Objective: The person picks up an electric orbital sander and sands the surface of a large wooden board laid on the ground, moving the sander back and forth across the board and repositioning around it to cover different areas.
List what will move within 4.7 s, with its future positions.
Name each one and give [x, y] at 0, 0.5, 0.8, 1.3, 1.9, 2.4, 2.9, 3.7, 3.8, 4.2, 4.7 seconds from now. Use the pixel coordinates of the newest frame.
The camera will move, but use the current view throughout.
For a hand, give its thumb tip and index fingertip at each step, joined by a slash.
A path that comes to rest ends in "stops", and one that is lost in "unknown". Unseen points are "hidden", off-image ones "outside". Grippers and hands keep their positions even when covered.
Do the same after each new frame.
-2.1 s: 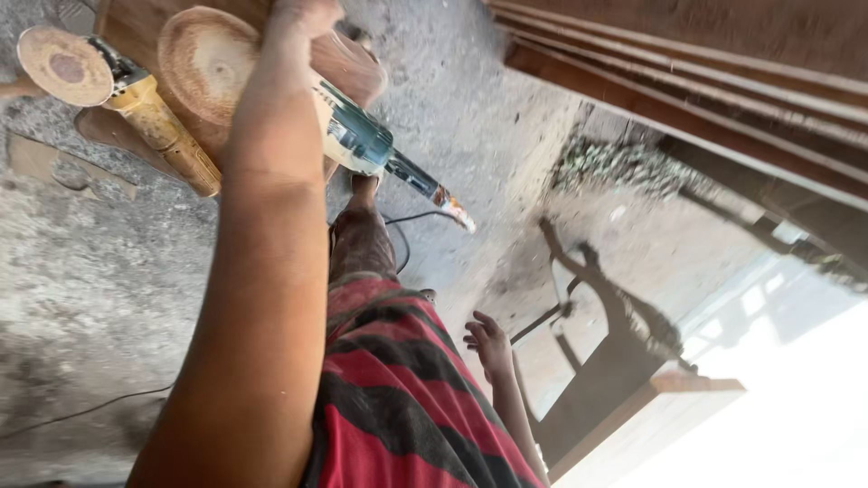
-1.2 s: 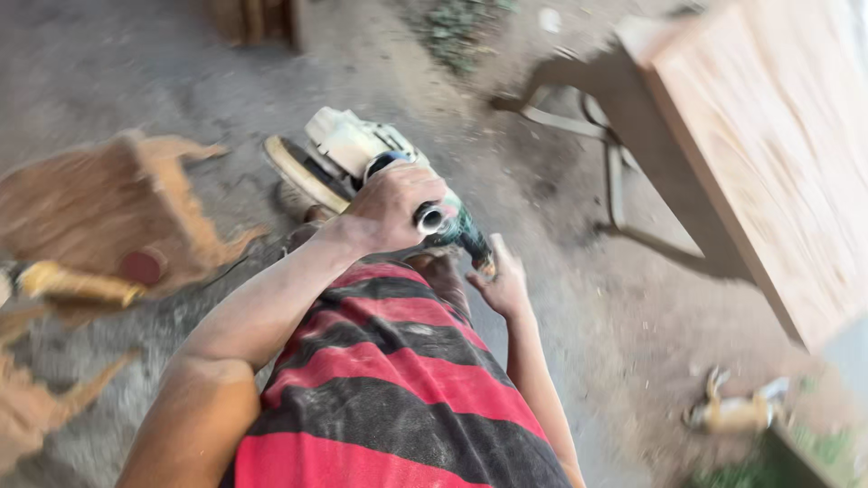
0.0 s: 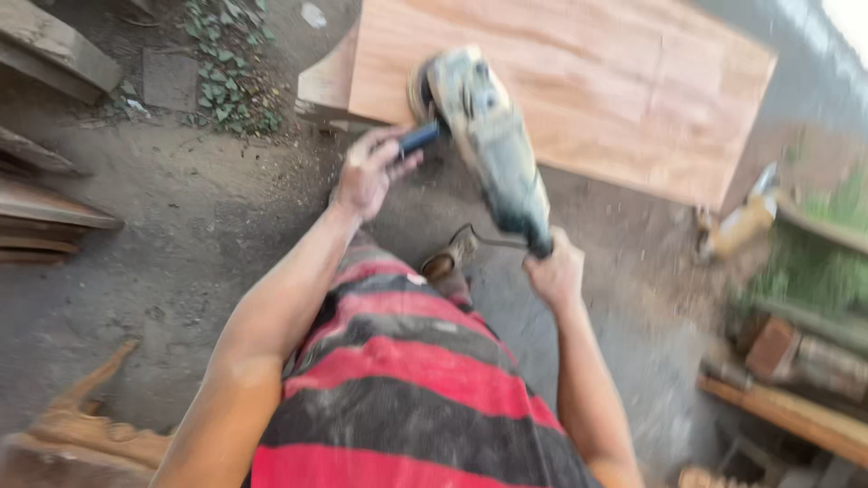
large green and silver electric sander: [495, 142] [488, 172] [484, 165] [468, 165] [490, 167] [549, 187] [422, 135] [622, 208] [634, 218] [558, 178] [428, 124]
left hand: [398, 140]/[408, 126] [422, 168]/[415, 160] [420, 175]/[418, 169] [405, 187]/[399, 181] [423, 183]/[413, 180] [490, 187]/[484, 182] unknown
right hand: [529, 255]/[539, 231] [523, 262]/[535, 204] [508, 250]/[513, 208] [518, 249]/[522, 201] [544, 225]/[549, 187] [580, 251]/[578, 230] [485, 209]/[493, 165] [633, 274]/[628, 262] [636, 282]/[627, 273] [578, 249]/[576, 234] [488, 192]/[495, 151]

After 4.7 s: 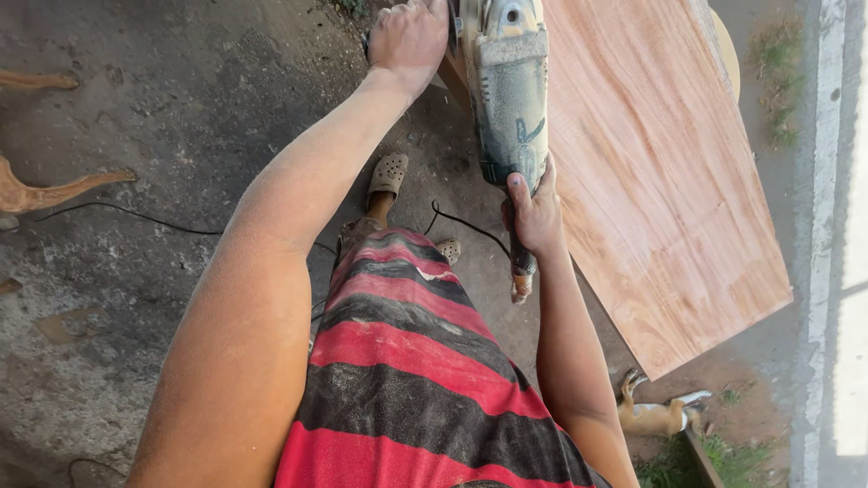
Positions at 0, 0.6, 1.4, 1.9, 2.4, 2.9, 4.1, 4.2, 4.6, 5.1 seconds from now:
large green and silver electric sander: [513, 68] [605, 271] [528, 224] [588, 338] [581, 313] [575, 307] [555, 293] [574, 328] [601, 360] [517, 225]
left hand: [433, 11]/[432, 11] [568, 218]/[561, 218] [497, 175]/[491, 173] [565, 287]/[561, 285] [570, 261]/[565, 259] [553, 254]/[546, 254] [521, 244]/[517, 242] [548, 277]/[544, 276] [593, 310]/[587, 308] [481, 177]/[477, 173]
right hand: [514, 176]/[549, 151] [582, 344]/[597, 329] [505, 311]/[539, 299] [549, 399]/[572, 390] [533, 370]/[546, 363] [542, 375]/[570, 366] [523, 365]/[549, 357] [537, 389]/[552, 383] [555, 410]/[553, 401] [495, 311]/[531, 301]

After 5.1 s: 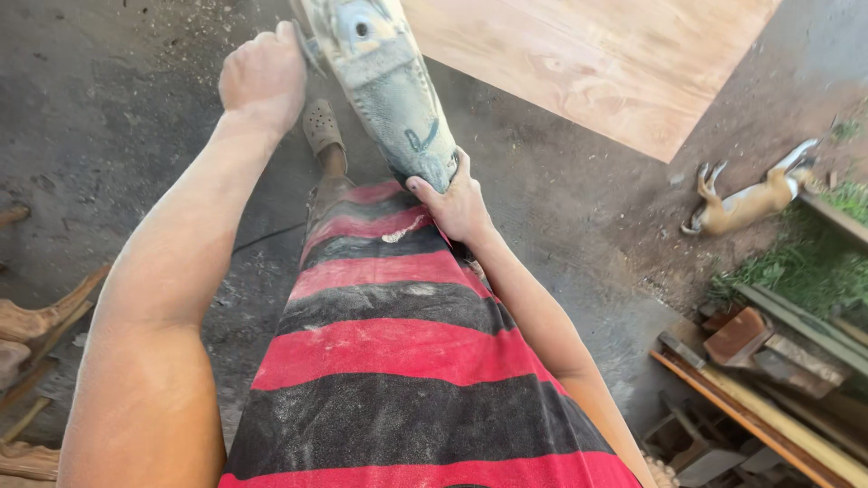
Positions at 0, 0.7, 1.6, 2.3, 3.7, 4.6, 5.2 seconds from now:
large green and silver electric sander: [380, 75] [594, 185] [494, 81] [554, 132] outside outside outside
left hand: [292, 44]/[291, 43] [558, 131]/[553, 134] [409, 51]/[402, 62] [506, 111]/[499, 79] outside outside outside
right hand: [420, 186]/[467, 152] [563, 261]/[565, 253] [513, 179]/[536, 159] [543, 223]/[560, 210] [361, 84]/[388, 60] [338, 84]/[391, 34] [328, 93]/[362, 64]

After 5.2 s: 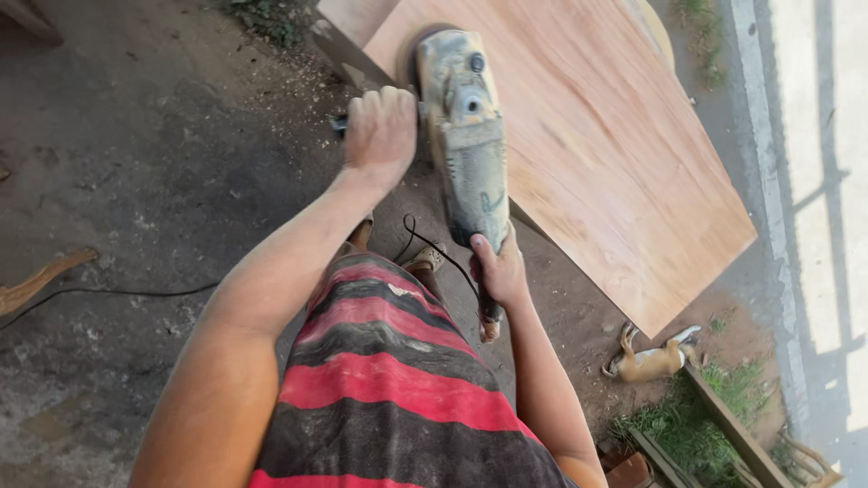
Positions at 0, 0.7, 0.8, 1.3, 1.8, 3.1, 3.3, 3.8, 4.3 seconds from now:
large green and silver electric sander: [469, 142] [466, 152] [478, 171] [452, 130] [548, 241] [501, 136] [526, 161] [585, 239] [631, 308]
left hand: [404, 111]/[403, 113] [396, 127]/[393, 125] [411, 144]/[407, 142] [378, 101]/[377, 100] [510, 202]/[503, 202] [429, 106]/[421, 106] [466, 131]/[459, 128] [554, 205]/[547, 199] [621, 270]/[615, 260]
right hand: [477, 241]/[494, 222] [478, 241]/[494, 225] [486, 255]/[499, 239] [466, 227]/[488, 207] [535, 312]/[538, 305] [510, 222]/[523, 208] [533, 247]/[544, 230] [570, 305]/[570, 300] [591, 323]/[582, 322]

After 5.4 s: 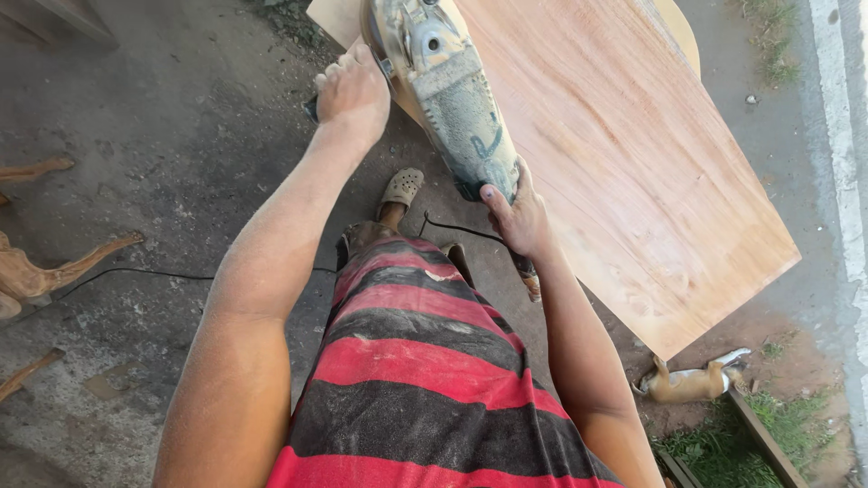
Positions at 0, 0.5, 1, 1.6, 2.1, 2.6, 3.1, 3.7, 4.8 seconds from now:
large green and silver electric sander: [450, 84] [542, 161] [601, 254] [551, 236] [576, 242] [659, 326] [609, 295] [635, 310] [652, 335]
left hand: [368, 67]/[361, 65] [475, 137]/[464, 135] [565, 206]/[556, 202] [526, 191]/[521, 189] [551, 197]/[547, 188] [666, 291]/[661, 273] [602, 250]/[596, 239] [601, 271]/[603, 252] [654, 284]/[650, 275]
right hand: [486, 188]/[515, 155] [564, 251]/[581, 225] [586, 329]/[596, 315] [521, 310]/[553, 302] [540, 324]/[568, 314] [610, 380]/[606, 376] [561, 359]/[570, 356] [608, 389]/[617, 377] [608, 392]/[620, 386]

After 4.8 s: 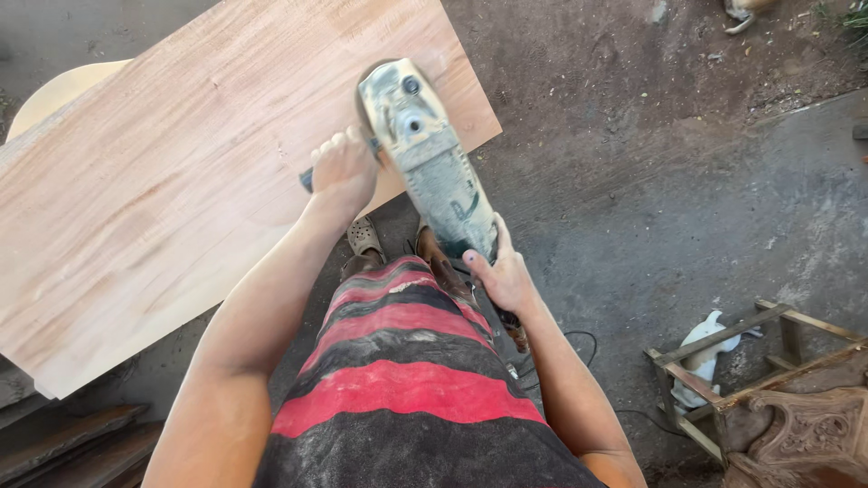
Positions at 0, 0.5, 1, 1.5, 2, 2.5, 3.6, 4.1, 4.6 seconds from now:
large green and silver electric sander: [429, 160] [444, 169] [456, 186] [483, 195] [473, 196] [422, 236] [439, 227] [411, 252] [548, 189]
left hand: [361, 145]/[355, 143] [384, 146]/[374, 138] [394, 161]/[388, 158] [422, 162]/[415, 158] [417, 166]/[410, 165] [367, 223]/[361, 215] [375, 218]/[373, 218] [349, 261]/[346, 258] [476, 185]/[473, 188]
right hand: [461, 252]/[497, 209] [475, 257]/[504, 223] [476, 276]/[507, 241] [489, 291]/[515, 262] [488, 291]/[512, 261] [452, 325]/[488, 284] [470, 310]/[497, 269] [468, 323]/[489, 268] [576, 272]/[584, 252]

